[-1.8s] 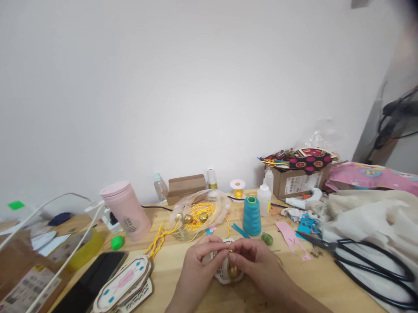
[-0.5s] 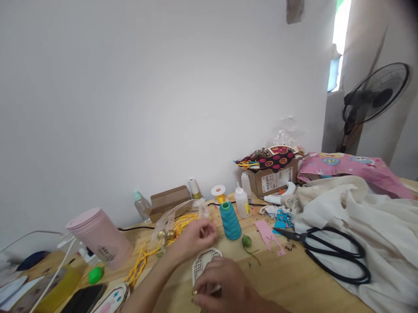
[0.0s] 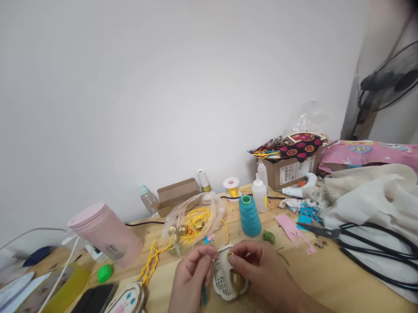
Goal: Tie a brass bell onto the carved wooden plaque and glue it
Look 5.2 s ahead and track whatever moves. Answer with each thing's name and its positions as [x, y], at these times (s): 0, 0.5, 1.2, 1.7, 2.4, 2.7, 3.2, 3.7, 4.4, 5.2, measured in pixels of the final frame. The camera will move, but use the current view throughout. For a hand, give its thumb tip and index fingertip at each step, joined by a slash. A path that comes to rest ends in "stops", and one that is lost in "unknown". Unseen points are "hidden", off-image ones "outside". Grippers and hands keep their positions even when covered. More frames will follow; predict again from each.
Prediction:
thin teal strip tool: [204, 291] hidden hidden [209, 273] [210, 273] [208, 273] [205, 273] [210, 275] [209, 276] [209, 278]
left hand: [214, 251]/[216, 251] [226, 267]/[231, 265] [225, 268]/[232, 262] [228, 269]/[228, 269] [230, 266]/[230, 270] [229, 265]/[226, 274] [227, 261]/[228, 268] [229, 266]/[234, 265] [231, 264]/[233, 271] [230, 265]/[236, 267]
right hand: [228, 259]/[226, 263] [231, 265]/[225, 262] [231, 263]/[223, 262] [229, 265]/[224, 268] [229, 263]/[226, 264] [232, 265]/[225, 264] [230, 263]/[226, 263] [235, 261]/[231, 264] [236, 264]/[228, 265] [235, 265]/[225, 262]

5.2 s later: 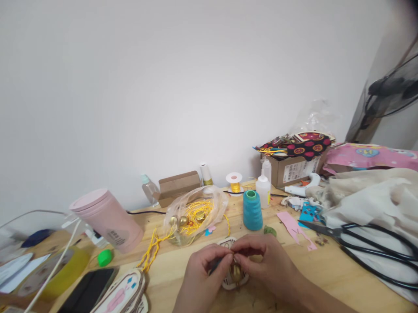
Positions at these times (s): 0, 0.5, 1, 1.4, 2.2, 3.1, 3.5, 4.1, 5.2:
thin teal strip tool: [212, 267] [213, 270] [214, 272] [217, 274] hidden [220, 271] [220, 271] hidden hidden
left hand: [233, 256]/[238, 258] [230, 252]/[228, 239] [232, 258]/[239, 251] [234, 259]/[242, 252] [235, 261]/[241, 251] [230, 258]/[235, 256] [231, 258]/[237, 262] [229, 261]/[236, 256] outside/[202, 303]
right hand: [237, 256]/[228, 253] [240, 252]/[231, 242] [242, 256]/[234, 245] [242, 257]/[234, 245] [243, 252]/[234, 253] [236, 249]/[229, 252] [236, 253]/[232, 252] [238, 249]/[234, 249] [238, 292]/[226, 248]

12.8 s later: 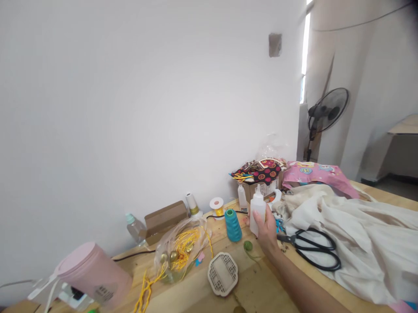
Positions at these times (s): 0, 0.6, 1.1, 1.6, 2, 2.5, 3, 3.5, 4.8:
white glue bottle with yellow label: [257, 213] [252, 212] [238, 222] [221, 242] [225, 239] [223, 244] [227, 238] [235, 231] [226, 240]
teal thread cone: [233, 225] [236, 218] [238, 213] stops
right hand: [254, 211]/[253, 204] [251, 216]/[254, 200] [240, 222]/[235, 211] [225, 244]/[221, 234] [228, 231]/[225, 233] [225, 257]/[225, 231] [231, 243]/[227, 230] [242, 226]/[235, 221] [229, 254]/[225, 227]

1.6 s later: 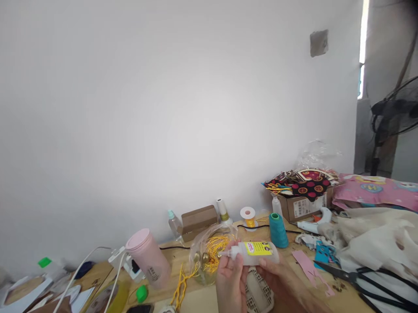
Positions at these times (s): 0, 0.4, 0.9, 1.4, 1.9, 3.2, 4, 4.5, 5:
white glue bottle with yellow label: [256, 253] [259, 251] [258, 256] [262, 250] [272, 244] [261, 252] [258, 254] [268, 242] [265, 246]
left hand: [237, 254]/[233, 242] [235, 258]/[234, 253] [222, 254]/[223, 254] [223, 251]/[223, 255] [201, 249]/[204, 262] [225, 253]/[227, 258] [222, 258]/[224, 280] [225, 270]/[221, 257] [224, 261]/[235, 287]
right hand: [261, 256]/[255, 244] [263, 243]/[259, 244] [261, 270]/[260, 243] [268, 257]/[262, 242] [281, 241]/[271, 233] [266, 267]/[260, 238] [261, 265]/[259, 247] [274, 242]/[272, 241] [272, 244]/[266, 242]

